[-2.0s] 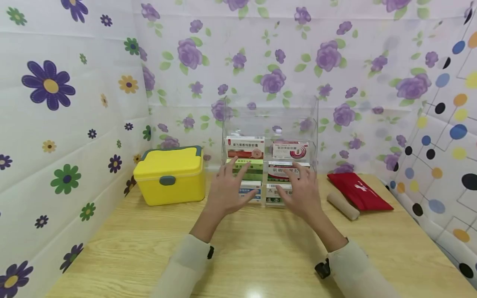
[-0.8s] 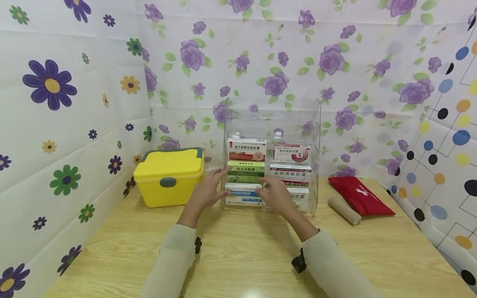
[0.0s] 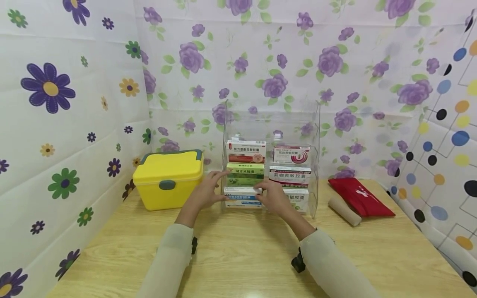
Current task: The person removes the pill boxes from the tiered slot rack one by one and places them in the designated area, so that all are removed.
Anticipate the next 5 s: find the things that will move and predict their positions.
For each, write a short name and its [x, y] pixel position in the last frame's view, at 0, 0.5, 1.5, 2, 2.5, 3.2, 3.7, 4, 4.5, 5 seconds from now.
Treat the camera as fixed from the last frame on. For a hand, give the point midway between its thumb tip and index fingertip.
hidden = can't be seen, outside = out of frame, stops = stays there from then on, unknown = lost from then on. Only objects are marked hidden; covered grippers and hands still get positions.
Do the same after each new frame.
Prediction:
blue and white pill box: [243, 197] [245, 197] [253, 185] [255, 194] [252, 210] [247, 218] stops
right hand: [251, 191] [252, 190] [263, 177] [266, 185] [263, 199] [258, 205] [257, 206] [256, 207] [253, 213] [255, 216]

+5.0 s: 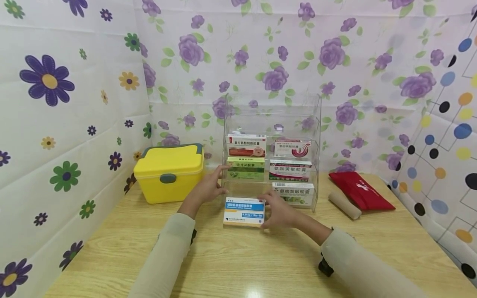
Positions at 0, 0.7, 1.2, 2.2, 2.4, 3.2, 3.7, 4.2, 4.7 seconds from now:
right hand: [255, 210] [253, 213] [252, 215] [251, 219] [251, 220] [254, 224] [253, 213] [264, 207] [280, 197]

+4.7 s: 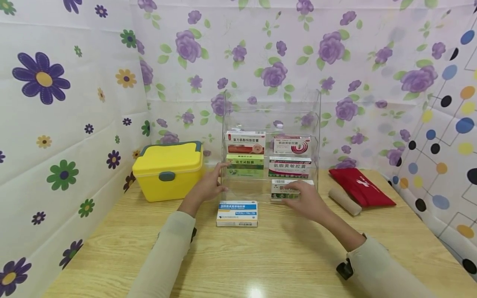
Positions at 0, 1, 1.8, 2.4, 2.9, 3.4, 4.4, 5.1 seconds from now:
white pill box with green pictures: [291, 190] [291, 190] [290, 192] [288, 190] [287, 184] [285, 182] [284, 198] [284, 208]
right hand: [279, 194] [289, 184] [293, 187] [292, 187] [292, 182] [289, 180] [291, 194] [289, 201]

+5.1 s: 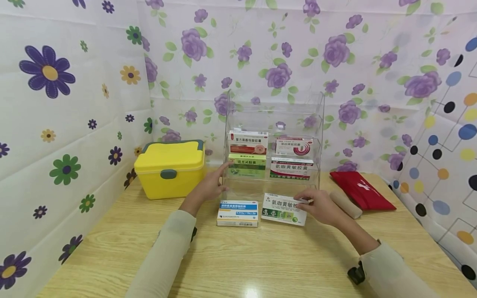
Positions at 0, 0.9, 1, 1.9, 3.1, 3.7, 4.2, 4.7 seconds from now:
right hand: [291, 202] [289, 204] [289, 206] [287, 215] [288, 217] stops

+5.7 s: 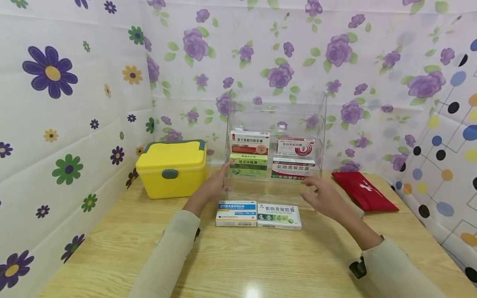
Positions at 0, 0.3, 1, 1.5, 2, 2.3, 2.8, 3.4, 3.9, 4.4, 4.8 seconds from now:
white pill box with magenta and green stripes: [293, 169] [293, 169] [293, 168] [293, 170] [291, 171] [291, 171] [289, 171] [291, 164] [292, 163] [297, 178] [310, 196]
right hand: [296, 188] [298, 177] [294, 167] [294, 166] [295, 168] [295, 168] [293, 168] [297, 163] [301, 164] [309, 177] [321, 192]

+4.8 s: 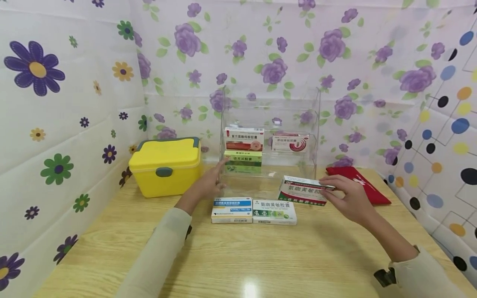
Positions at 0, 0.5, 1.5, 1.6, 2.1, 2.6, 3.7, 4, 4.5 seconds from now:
white pill box with magenta and green stripes: [304, 191] [319, 202] [322, 214] [322, 214] [321, 214] [319, 214] stops
right hand: [315, 188] [329, 198] [331, 204] [331, 203] [326, 203] [323, 202] [322, 208] [321, 211] [322, 213]

